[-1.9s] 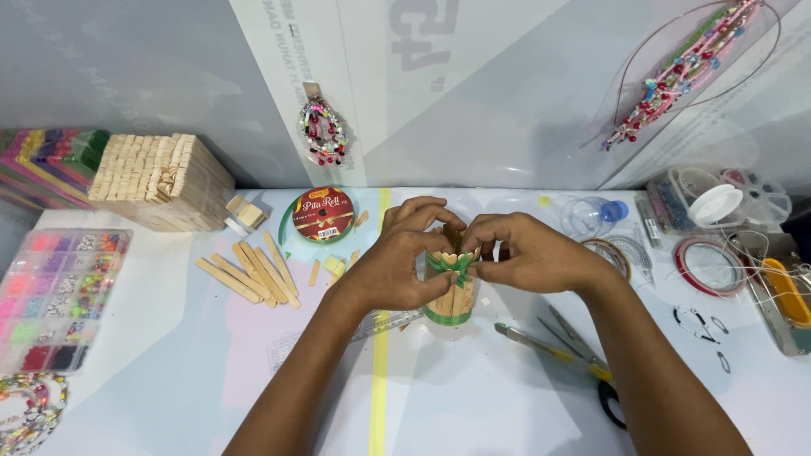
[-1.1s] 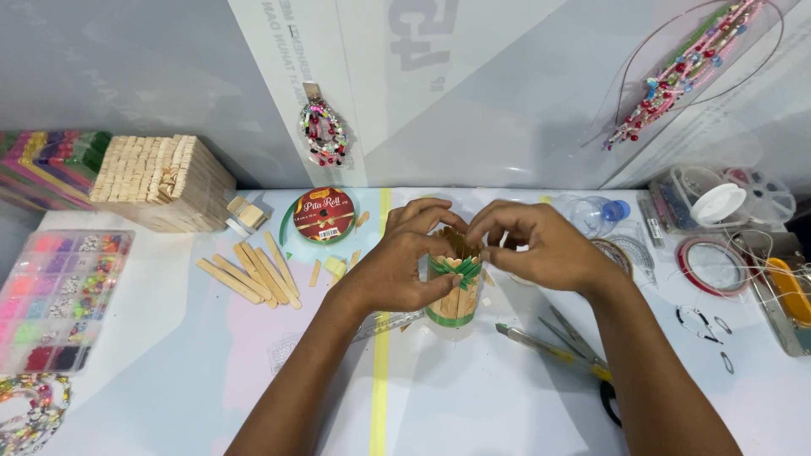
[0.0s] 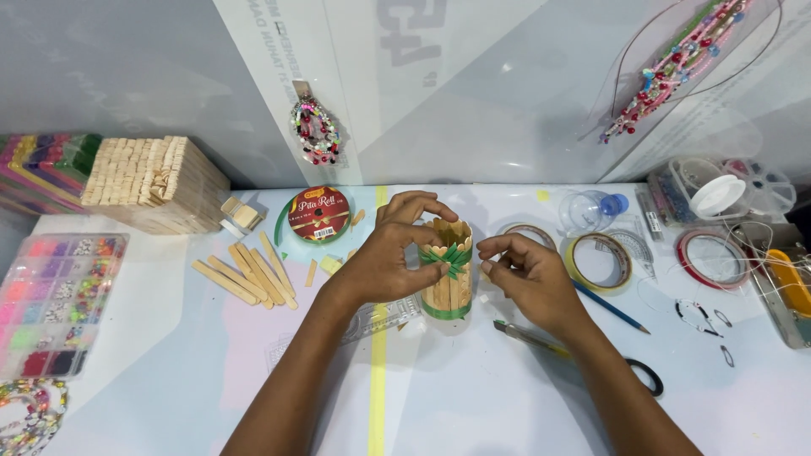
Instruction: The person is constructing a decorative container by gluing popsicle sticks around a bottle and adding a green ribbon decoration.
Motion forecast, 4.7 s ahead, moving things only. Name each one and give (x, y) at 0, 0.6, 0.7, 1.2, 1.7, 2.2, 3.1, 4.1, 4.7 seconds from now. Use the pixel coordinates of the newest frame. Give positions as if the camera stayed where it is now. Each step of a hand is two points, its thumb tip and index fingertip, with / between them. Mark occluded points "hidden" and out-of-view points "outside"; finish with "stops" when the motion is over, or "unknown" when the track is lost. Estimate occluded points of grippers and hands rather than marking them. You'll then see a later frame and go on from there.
right hand: (488, 267)/(481, 246) (454, 318)/(457, 244) (453, 316)/(455, 247) (446, 312)/(464, 241) (446, 309)/(467, 240) (445, 311)/(466, 239) (446, 313)/(463, 240) (446, 304)/(458, 238) (445, 305)/(457, 241)

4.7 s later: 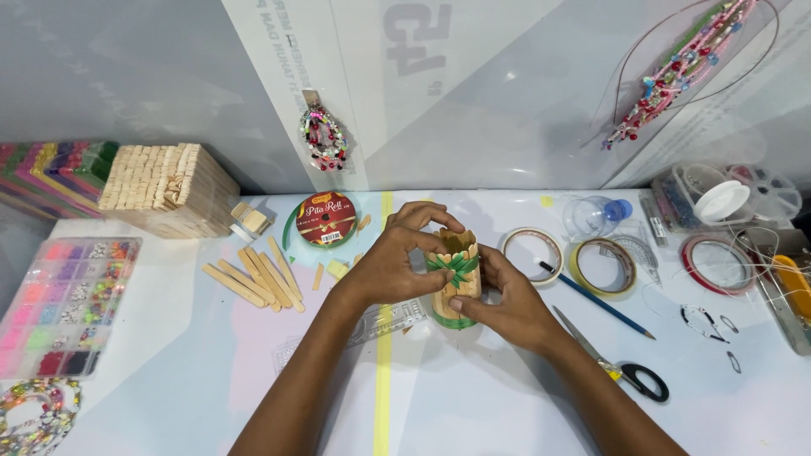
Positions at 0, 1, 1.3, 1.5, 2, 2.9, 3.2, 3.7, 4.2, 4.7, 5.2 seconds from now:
popsicle stick container: (456, 280) (454, 281) (453, 281) (454, 282) (456, 283) (454, 253) (419, 267) stops
green ribbon bow: (456, 267) (456, 267) (455, 267) (455, 265) (450, 249) (427, 236) (411, 260) (407, 288) (387, 288) stops
white double-sided tape roll: (531, 257) (531, 257) (531, 257) (531, 257) (531, 257) (531, 257) (531, 257) (531, 257) (517, 257) (595, 216) (452, 366)
left hand: (451, 277)/(450, 269) (449, 275)/(448, 267) (449, 275)/(449, 268) (450, 274)/(449, 266) (450, 257)/(450, 252) (425, 244)/(425, 237) (405, 264)/(402, 257) (396, 301)/(415, 277) (341, 261)/(343, 242) (326, 253)/(327, 234) (438, 381)/(432, 334)
right hand: (450, 307)/(462, 245) (451, 310)/(459, 246) (451, 310)/(460, 246) (452, 310)/(461, 246) (450, 308)/(462, 246) (449, 285)/(484, 217) (524, 259)/(564, 212) (573, 260)/(575, 248) (515, 289)/(518, 285) (629, 226)/(635, 217) (468, 329)/(446, 313)

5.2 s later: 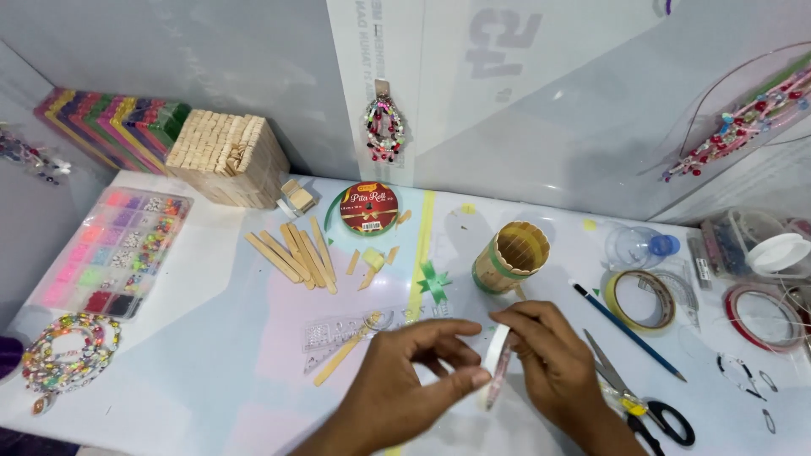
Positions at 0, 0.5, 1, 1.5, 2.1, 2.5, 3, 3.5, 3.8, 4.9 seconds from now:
white double-sided tape roll: (498, 365) (466, 370) (469, 357) (478, 358) (467, 370) (473, 381) (462, 366) (465, 367) (465, 369) (476, 371)
black-handled scissors: (629, 398) (629, 398) (629, 398) (629, 398) (629, 398) (629, 398) (629, 396) (661, 404) (687, 398) (526, 381)
left hand: (487, 377)/(482, 330) (477, 385)/(463, 339) (473, 372)/(461, 340) (466, 378)/(464, 350) (463, 364)/(465, 361) (480, 387)/(469, 360) (465, 363)/(453, 343) (466, 360)/(454, 340) (473, 372)/(460, 344) (475, 401)/(475, 364)
right hand: (514, 333)/(496, 313) (499, 360)/(483, 358) (470, 399)/(463, 389) (466, 400)/(464, 388) (467, 408)/(465, 406) (472, 404)/(468, 401) (628, 429)/(633, 385) (655, 444)/(674, 411) (704, 445)/(692, 403) (563, 417)/(531, 380)

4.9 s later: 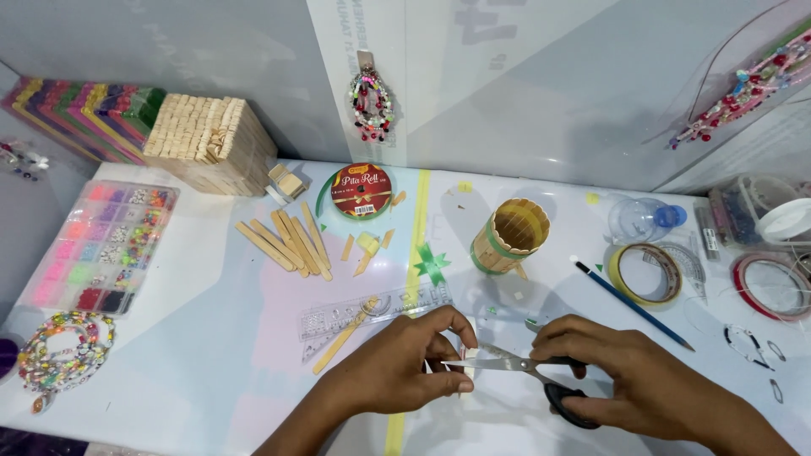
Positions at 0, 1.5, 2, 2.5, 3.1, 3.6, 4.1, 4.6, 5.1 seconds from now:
white double-sided tape roll: (470, 358) (473, 358) (476, 346) (478, 342) (414, 332) (516, 377) stops
black-handled scissors: (523, 365) (517, 361) (518, 363) (532, 360) (660, 340) (591, 298) (566, 255) stops
small white tape piece: hidden hidden hidden (450, 297) hidden hidden (490, 278) (499, 290) (593, 248)
left hand: (470, 388)/(470, 350) (471, 387)/(472, 349) (470, 390)/(471, 341) (477, 372)/(444, 299) (415, 374)/(416, 311) (540, 450)/(557, 405) (472, 317)/(485, 277) (483, 332)/(493, 290) (421, 279)/(424, 253)
right hand: (562, 400)/(529, 364) (550, 386)/(518, 358) (553, 396)/(519, 359) (553, 397)/(526, 354) (658, 375)/(662, 330) (602, 318)/(605, 295) (564, 286)/(559, 283) (509, 296)/(505, 296) (603, 264)/(596, 257)

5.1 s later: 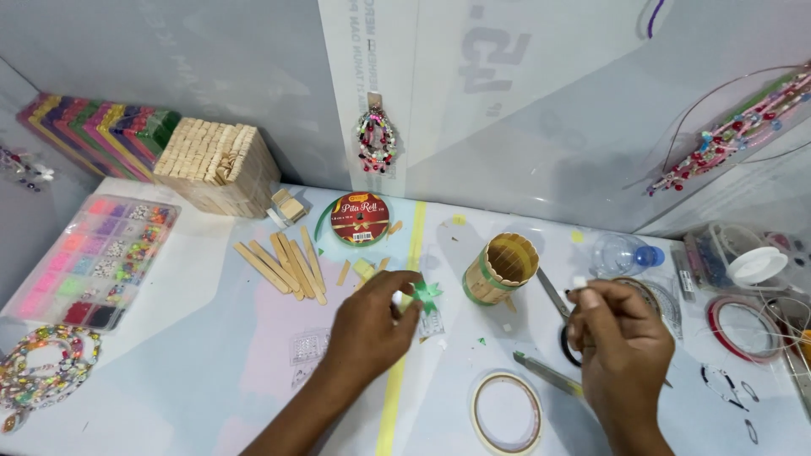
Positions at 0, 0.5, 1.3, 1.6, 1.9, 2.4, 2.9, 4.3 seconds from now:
green ribbon bow: (426, 295) (426, 295) (430, 296) (428, 292) (429, 294) (430, 299) (424, 296) (490, 330)
small white tape piece: (579, 282) (532, 292) (520, 294) (518, 295) (516, 297) (512, 299) (500, 302) (522, 290)
left hand: (417, 305)/(420, 280) (404, 298)/(409, 275) (416, 283)/(429, 258) (415, 292)/(430, 271) (413, 283)/(431, 265) (423, 292)/(445, 268) (406, 292)/(423, 266) (453, 325)/(459, 289)
right hand: (588, 297)/(582, 291) (536, 311)/(546, 290) (518, 321)/(529, 296) (517, 324)/(526, 297) (514, 326)/(521, 300) (511, 329)/(518, 302) (500, 333)/(505, 307) (506, 334)/(523, 296)

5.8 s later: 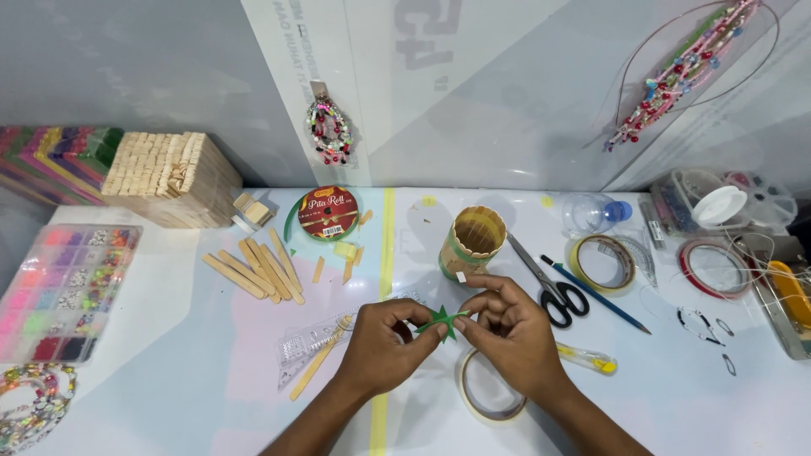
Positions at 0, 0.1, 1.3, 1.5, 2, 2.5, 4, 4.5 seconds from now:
green ribbon bow: (444, 322) (444, 322) (445, 306) (445, 303) (446, 301) (447, 303) (446, 305) (450, 309)
small white tape piece: (461, 276) (460, 276) (446, 309) (446, 308) (445, 307) (445, 308) hidden hidden
left hand: (446, 326)/(440, 333) (445, 327)/(438, 334) (435, 313)/(445, 315) (434, 311)/(445, 312) (438, 310)/(447, 320) (441, 313)/(449, 318) (440, 314)/(447, 316) (444, 318)/(443, 326)
right hand: (456, 323)/(464, 283) (455, 323)/(463, 283) (452, 318)/(449, 315) (452, 316)/(449, 313) (452, 315)/(447, 311) (453, 314)/(448, 312) (447, 319)/(449, 312) (451, 320)/(456, 317)

